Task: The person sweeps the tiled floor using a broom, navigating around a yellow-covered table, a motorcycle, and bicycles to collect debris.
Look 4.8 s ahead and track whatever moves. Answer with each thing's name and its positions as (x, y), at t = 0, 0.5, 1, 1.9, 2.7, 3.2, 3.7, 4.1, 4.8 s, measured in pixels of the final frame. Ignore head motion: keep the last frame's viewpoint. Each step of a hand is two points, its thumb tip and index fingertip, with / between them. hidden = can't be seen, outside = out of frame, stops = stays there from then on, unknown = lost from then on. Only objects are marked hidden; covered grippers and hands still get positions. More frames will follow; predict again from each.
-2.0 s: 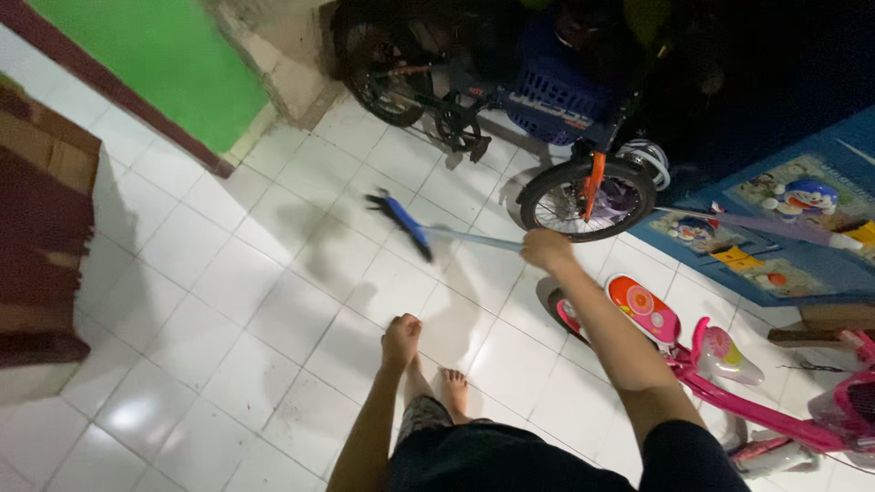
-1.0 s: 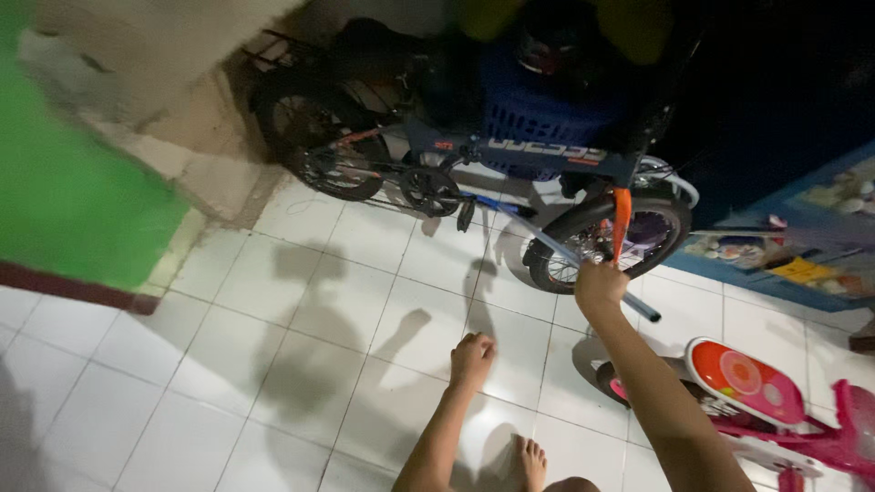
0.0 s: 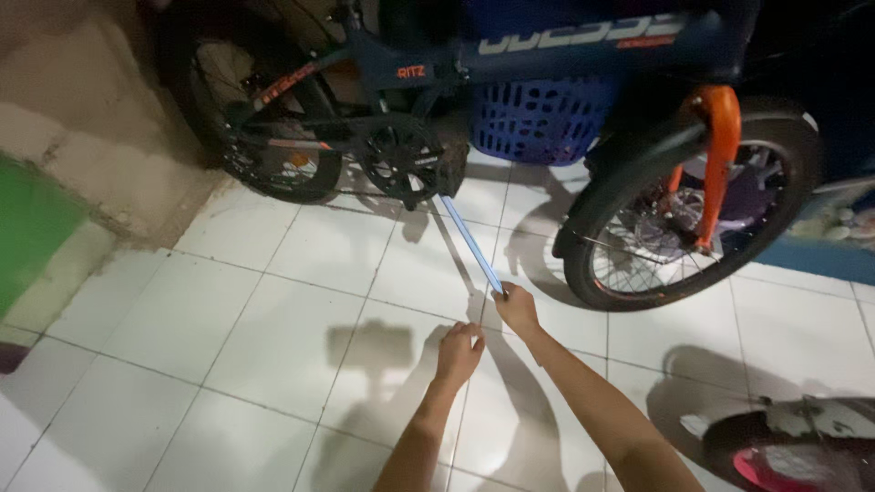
blue broom with black bristles: (465, 235) (459, 229) (509, 255) (558, 260) (445, 300) (309, 368) (458, 295) (449, 284) (413, 291)
left hand: (481, 339)/(479, 335) (459, 336)/(459, 333) (538, 313)/(524, 272) (521, 323)/(497, 284) (448, 303)/(449, 283) (216, 373)/(227, 413) (393, 310)/(409, 309) (380, 298)/(395, 290) (340, 301)/(355, 296)
right hand: (493, 291)/(497, 287) (492, 279)/(498, 274) (545, 318)/(547, 314) (606, 282)/(582, 271) (449, 364)/(422, 348) (382, 335)/(380, 327) (504, 273)/(504, 256) (499, 262)/(501, 251) (471, 276)/(479, 258)

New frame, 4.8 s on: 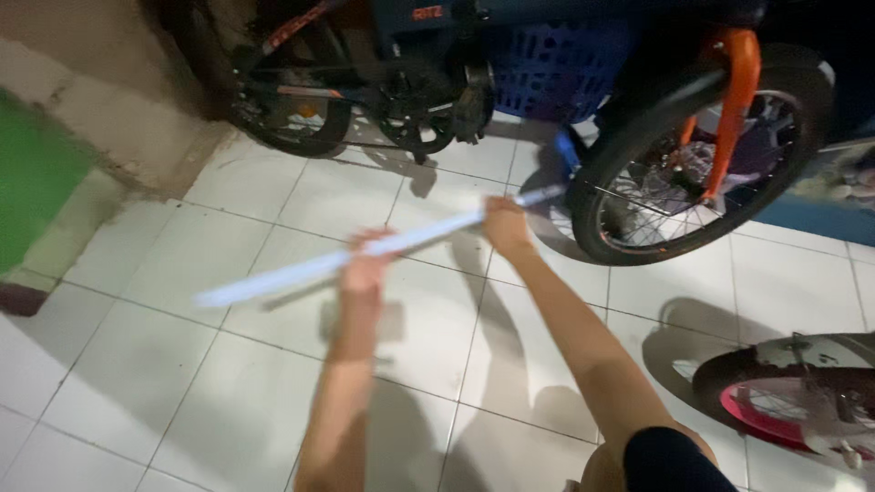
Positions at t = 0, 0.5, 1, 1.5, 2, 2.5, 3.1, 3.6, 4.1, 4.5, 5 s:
blue broom with black bristles: (424, 235) (282, 264) (337, 246) (403, 233) (436, 207) (484, 222) (255, 216) (344, 207) (380, 215) (483, 220) (577, 161)
left hand: (357, 240)/(370, 236) (91, 281)/(134, 278) (325, 259)/(330, 260) (422, 287)/(425, 258) (424, 291)/(401, 255) (445, 273)/(417, 243) (346, 301)/(315, 284) (368, 293)/(342, 276) (397, 280)/(354, 262) (477, 232)/(434, 204) (573, 171)/(559, 160)
right hand: (479, 224)/(487, 207) (348, 246)/(349, 236) (341, 229)/(349, 212) (418, 257)/(404, 261) (459, 226)/(445, 207) (569, 215)/(565, 244) (288, 218)/(287, 226) (498, 139)/(481, 170) (450, 170)/(451, 197) (786, 164)/(726, 209) (672, 86)/(662, 133)

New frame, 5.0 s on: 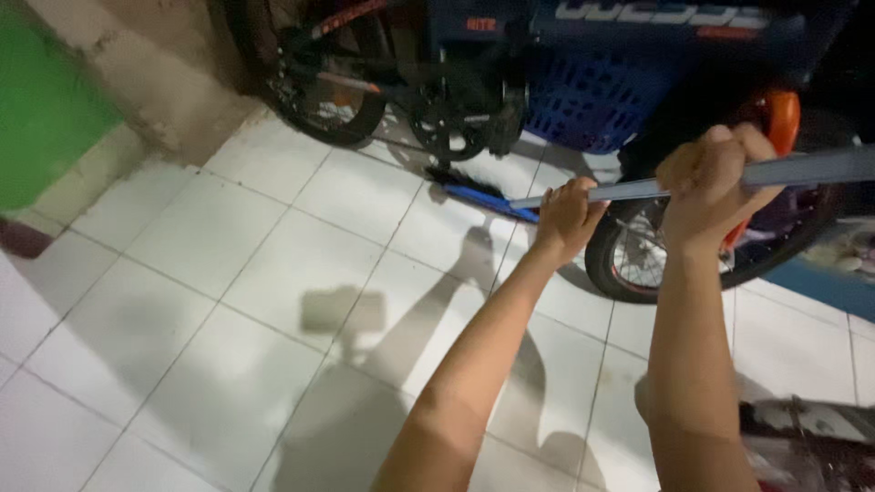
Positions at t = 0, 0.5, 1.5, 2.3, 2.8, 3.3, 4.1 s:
blue broom with black bristles: (615, 193) (580, 152) (491, 237) hidden (679, 219) outside outside
left hand: (605, 202)/(592, 189) (589, 180)/(577, 154) (471, 299)/(451, 277) (711, 388)/(586, 181) outside outside outside/(257, 432)
right hand: (731, 136)/(712, 179) (695, 81)/(672, 128) outside/(803, 9) unknown

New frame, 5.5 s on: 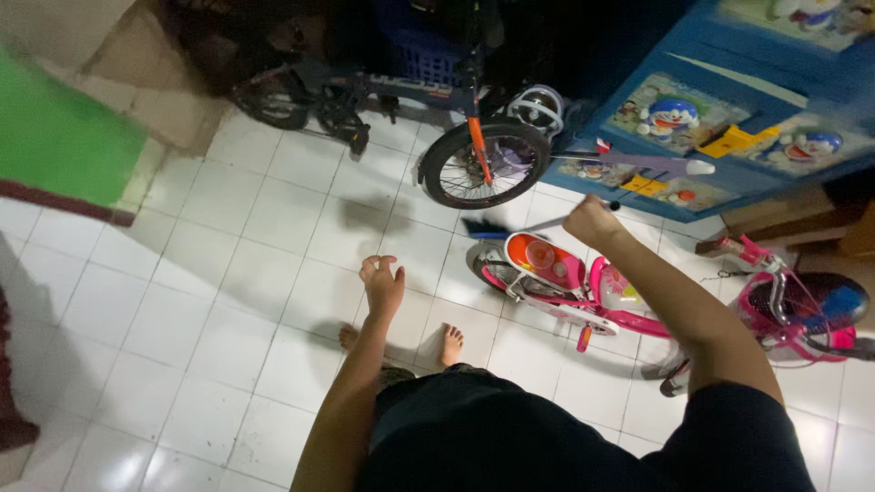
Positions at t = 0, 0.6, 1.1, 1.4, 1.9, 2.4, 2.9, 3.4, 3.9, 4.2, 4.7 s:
blue broom with black bristles: (536, 227) (370, 294) (395, 226) (317, 334) (232, 346) (313, 253) (174, 312) (237, 181) (165, 216) (102, 214) (106, 136)
left hand: (401, 270)/(394, 260) (358, 297)/(347, 291) (273, 371)/(266, 368) (226, 400)/(221, 398) (168, 439)/(161, 436) (140, 416)/(135, 411) (101, 356)/(97, 352) (75, 318)/(73, 312) (17, 273)/(16, 268) outside outside
right hand: (583, 225)/(587, 228) (425, 271)/(428, 271) (432, 240)/(435, 239) (370, 321)/(373, 319) (312, 309)/(322, 302) (335, 269)/(340, 262) (240, 293)/(241, 293) (294, 186)/(304, 183) (203, 245)/(203, 240) (164, 211)/(169, 207) (132, 178)/(138, 174)

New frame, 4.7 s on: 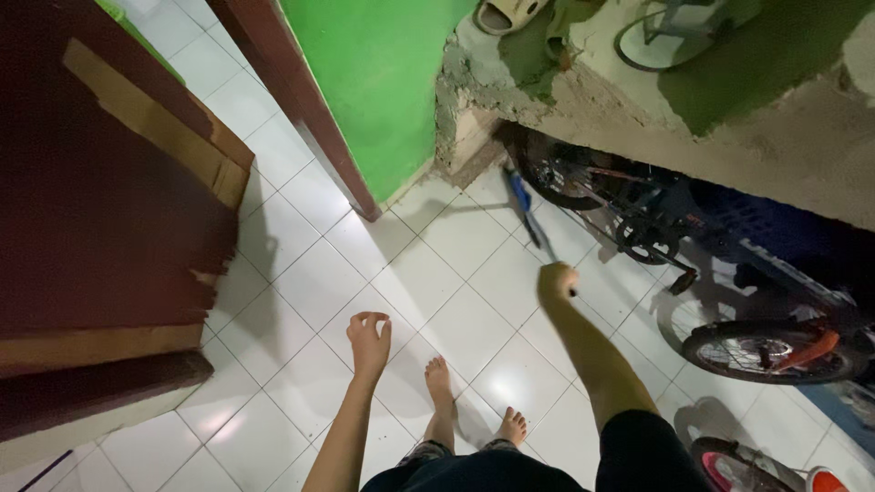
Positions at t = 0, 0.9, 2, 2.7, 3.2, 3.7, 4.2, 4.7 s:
blue broom with black bristles: (537, 230) (538, 190) (437, 194) (392, 210) (396, 210) (377, 192) (366, 185) (395, 234)
left hand: (390, 324)/(388, 319) (391, 285)/(389, 282) (363, 179)/(361, 174) (336, 186)/(336, 181) (337, 198)/(340, 193) (324, 165)/(326, 160) (334, 159)/(338, 154) (337, 161)/(343, 157)
right hand: (545, 281)/(550, 278) (560, 220)/(563, 222) (484, 231)/(484, 231) (416, 258)/(420, 261) (426, 277)/(428, 279) (378, 226)/(373, 228) (350, 228)/(349, 235) (361, 266)/(359, 274)

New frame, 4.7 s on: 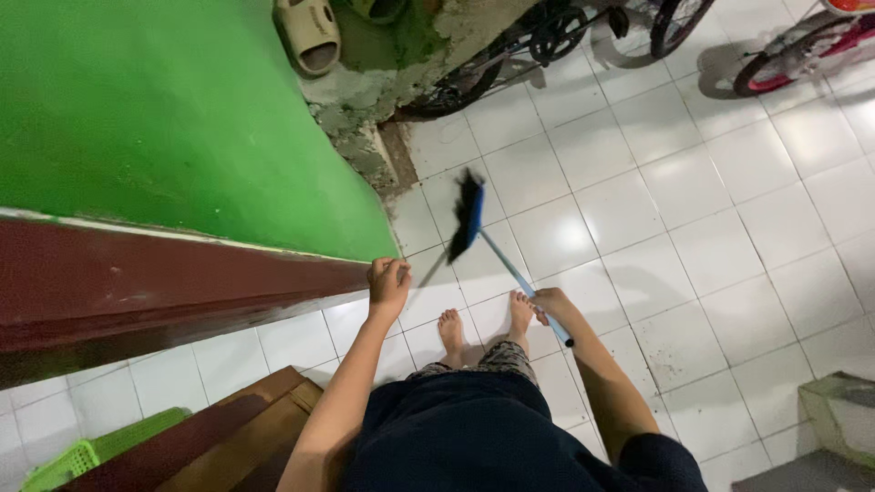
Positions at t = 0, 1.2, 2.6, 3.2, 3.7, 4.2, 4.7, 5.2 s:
blue broom with black bristles: (498, 253) (571, 294) (530, 412) (558, 404) (514, 422) (602, 449) (469, 319) (602, 330)
left hand: (409, 276)/(407, 269) (441, 282)/(440, 275) (475, 394)/(474, 387) (449, 388)/(449, 381) (471, 395)/(471, 388) (506, 395)/(506, 388) (462, 322)/(460, 317) (470, 271)/(470, 265)
right hand: (518, 298)/(522, 303) (576, 346)/(574, 345) (558, 465)/(556, 463) (580, 464)/(583, 448) (535, 482)/(537, 485) outside (489, 359)/(494, 361) (598, 375)/(594, 383)

